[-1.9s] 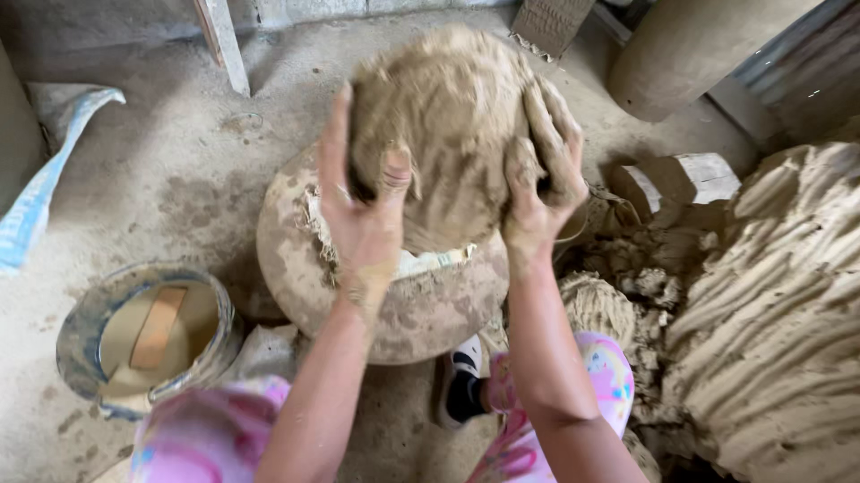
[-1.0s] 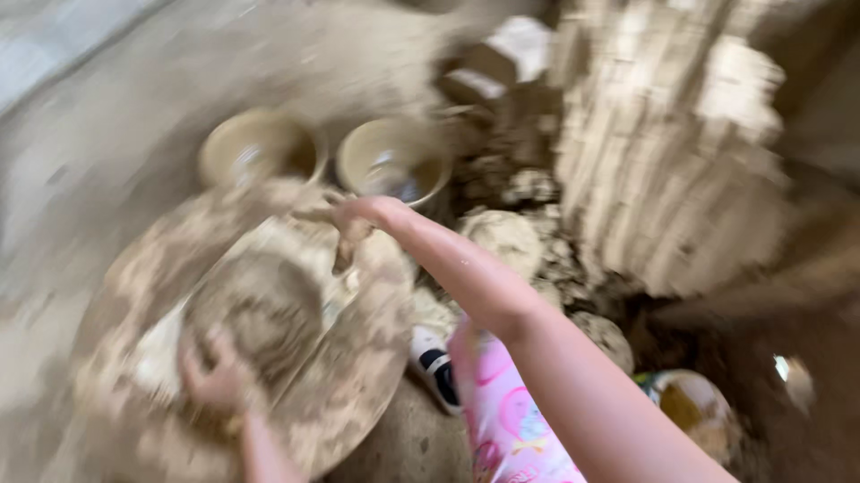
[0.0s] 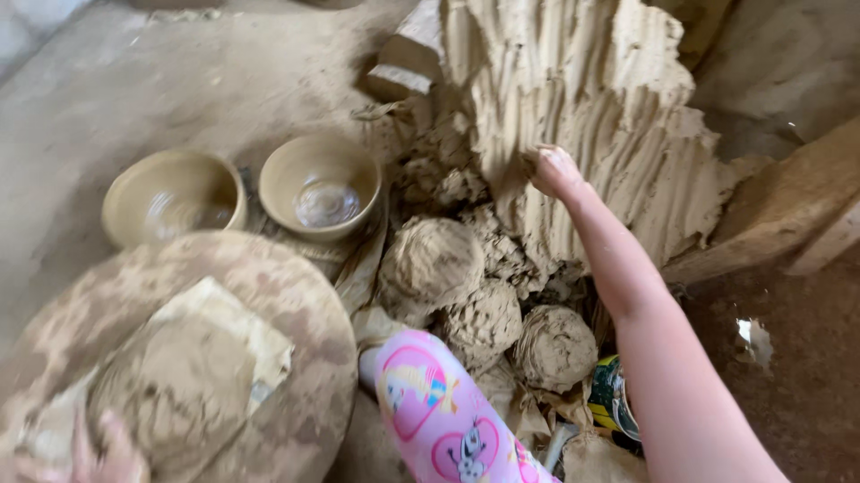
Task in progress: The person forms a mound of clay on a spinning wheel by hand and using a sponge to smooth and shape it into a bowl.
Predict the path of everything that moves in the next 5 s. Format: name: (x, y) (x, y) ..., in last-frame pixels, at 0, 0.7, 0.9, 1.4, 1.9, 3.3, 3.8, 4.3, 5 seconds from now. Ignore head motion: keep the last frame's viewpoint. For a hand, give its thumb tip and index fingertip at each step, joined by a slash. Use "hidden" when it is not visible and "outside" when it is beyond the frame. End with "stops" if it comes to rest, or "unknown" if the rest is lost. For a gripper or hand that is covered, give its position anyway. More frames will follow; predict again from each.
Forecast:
large mound of clay: (175, 393) (98, 476) (155, 420) (128, 422) (148, 420) (182, 411) (182, 411) (165, 399) (193, 414)
round pottery wheel: (175, 382) (175, 382) (175, 382) (175, 382) (175, 382) (229, 411) (217, 405) (193, 403) (201, 428)
frayed square sack mat: (195, 362) (195, 362) (195, 362) (195, 362) (195, 362) (220, 401) (208, 401) (196, 390) (207, 421)
handful of clay: (529, 166) (72, 391) (153, 354) hidden hidden hidden hidden hidden hidden
left hand: (126, 424)/(69, 441) outside (125, 412)/(14, 445) (224, 420)/(113, 393) (214, 435)/(116, 401) outside outside outside (145, 312)/(115, 269)
right hand: (535, 177)/(530, 165) (101, 462)/(30, 436) (166, 385)/(135, 357) (464, 163)/(460, 95) (483, 146)/(481, 133) (283, 269)/(286, 265) (343, 328)/(348, 324) (363, 287)/(358, 261) (375, 293)/(366, 266)

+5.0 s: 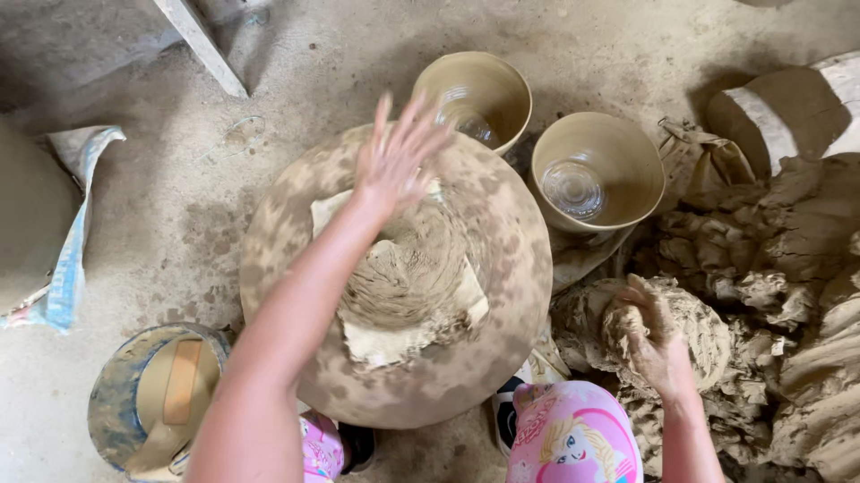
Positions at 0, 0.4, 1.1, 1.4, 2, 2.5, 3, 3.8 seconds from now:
frayed square sack mat: (399, 271) (398, 256) (402, 259) (397, 270) (405, 259) (408, 251) (401, 257) (393, 258)
left hand: (444, 166)/(456, 114) (436, 178)/(442, 143) (420, 115)/(402, 62) (448, 184)/(455, 139) (455, 129)/(450, 74) (435, 111)/(434, 64) (425, 138)/(410, 96) (351, 111)/(404, 91)
right hand: (624, 314)/(634, 280) (612, 314)/(629, 274) (632, 319)/(649, 281) (630, 317)/(650, 277) (639, 310)/(661, 268) (562, 222)/(570, 201) (547, 315)/(547, 299) (600, 325)/(606, 275)

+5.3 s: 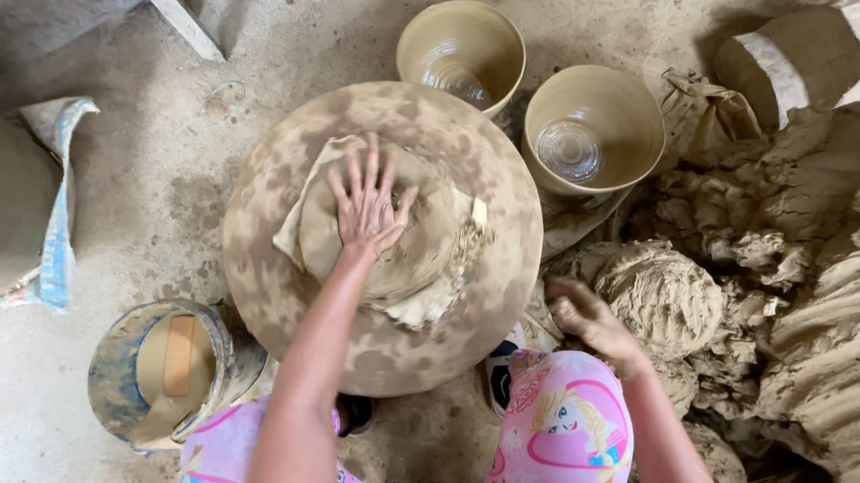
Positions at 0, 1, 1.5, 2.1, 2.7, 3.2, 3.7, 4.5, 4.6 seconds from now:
large mound of clay: (379, 223) (363, 239) (361, 233) (366, 231) (386, 235) (374, 247) (375, 239) stops
round pottery wheel: (383, 239) (373, 252) (367, 244) (372, 248) (382, 254) (376, 263) stops
frayed square sack mat: (382, 231) (369, 242) (366, 236) (374, 231) (384, 247) (373, 252) (373, 244) stops
left hand: (417, 183)/(392, 136) (418, 211)/(405, 166) (414, 189)/(389, 142) (413, 213)/(399, 165) (335, 197)/(321, 186) (338, 205)/(303, 157) (387, 206)/(333, 153) (355, 168)/(348, 155) (372, 191)/(361, 162)
right hand: (557, 308)/(554, 283) (613, 290)/(600, 259) (605, 291)/(597, 258) (549, 213)/(546, 201) (559, 227)/(564, 209) (508, 254)/(529, 243) (524, 208)/(525, 188) (544, 279)/(552, 245) (549, 241)/(564, 212)

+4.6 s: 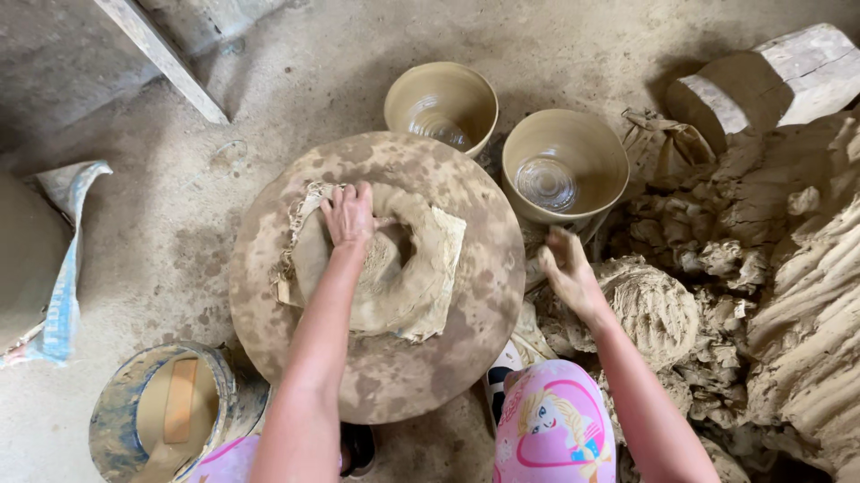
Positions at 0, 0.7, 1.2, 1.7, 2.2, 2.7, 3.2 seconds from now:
left hand: (374, 216)/(364, 190) (362, 221)/(342, 185) (356, 216)/(342, 197) (362, 215)/(330, 186) (364, 206)/(363, 167) (376, 226)/(356, 197) (376, 217)/(367, 172)
right hand: (541, 255)/(553, 229) (500, 273)/(507, 262) (513, 215)/(527, 199) (508, 293)/(525, 277) (541, 230)/(549, 211) (498, 265)/(506, 256) (542, 248)/(546, 224)

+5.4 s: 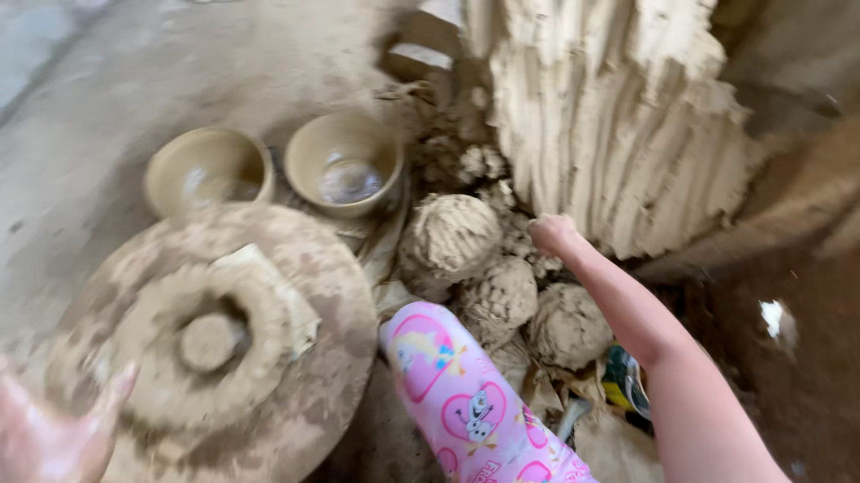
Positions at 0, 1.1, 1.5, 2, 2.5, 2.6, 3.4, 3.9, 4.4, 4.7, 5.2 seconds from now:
large mound of clay: (204, 346) (204, 346) (198, 358) (204, 361) (205, 356) (213, 356) (205, 361) (201, 359) (209, 364) (210, 357) (215, 352)
round pottery wheel: (215, 352) (215, 352) (231, 363) (222, 369) (227, 362) (233, 364) (222, 358) (207, 354) (218, 362) (211, 357) (217, 354)
frayed square sack mat: (218, 341) (218, 341) (222, 352) (218, 362) (220, 358) (226, 360) (208, 361) (201, 353) (208, 361) (205, 351) (212, 351)
handful of clay: (536, 237) (196, 371) hidden hidden hidden hidden hidden hidden hidden hidden hidden
left hand: (130, 366)/(6, 355) (147, 359)/(155, 343) (210, 337)/(221, 336) (190, 339)/(197, 341) (223, 336)/(225, 342) (237, 347)/(235, 353) (227, 359)/(230, 364) (238, 364)/(246, 363) (246, 355)/(250, 356) (246, 363)/(248, 366) (241, 363)/(248, 360)
right hand: (538, 229)/(537, 228) (247, 236)/(248, 201) (315, 258)/(320, 252) (401, 287)/(388, 277) (404, 278)/(391, 267) (405, 278)/(392, 267) (397, 267)/(385, 259) (387, 257)/(377, 253) (380, 259)/(369, 252) stops

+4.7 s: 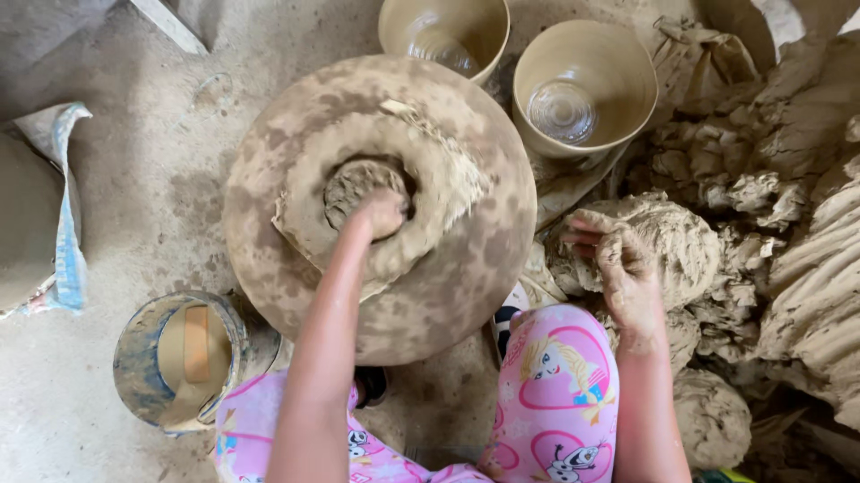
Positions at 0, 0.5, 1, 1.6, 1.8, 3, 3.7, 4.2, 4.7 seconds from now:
round pottery wheel: (380, 211) (387, 213) (382, 208) (387, 227) (383, 225) (373, 205) stops
left hand: (390, 220)/(389, 222) (389, 220)/(394, 220) (383, 203)/(390, 204) (397, 201)/(397, 202) (402, 210)/(403, 210) (380, 204)/(386, 209) (382, 206)/(390, 211) (383, 192)/(387, 196) (392, 204)/(394, 202)
right hand: (607, 238)/(585, 220) (609, 245)/(586, 224) (617, 242)/(590, 220) (613, 236)/(590, 217) (617, 236)/(592, 217) (540, 141)/(534, 133) (535, 252)/(528, 236) (558, 257)/(552, 232) (553, 214)/(544, 199)

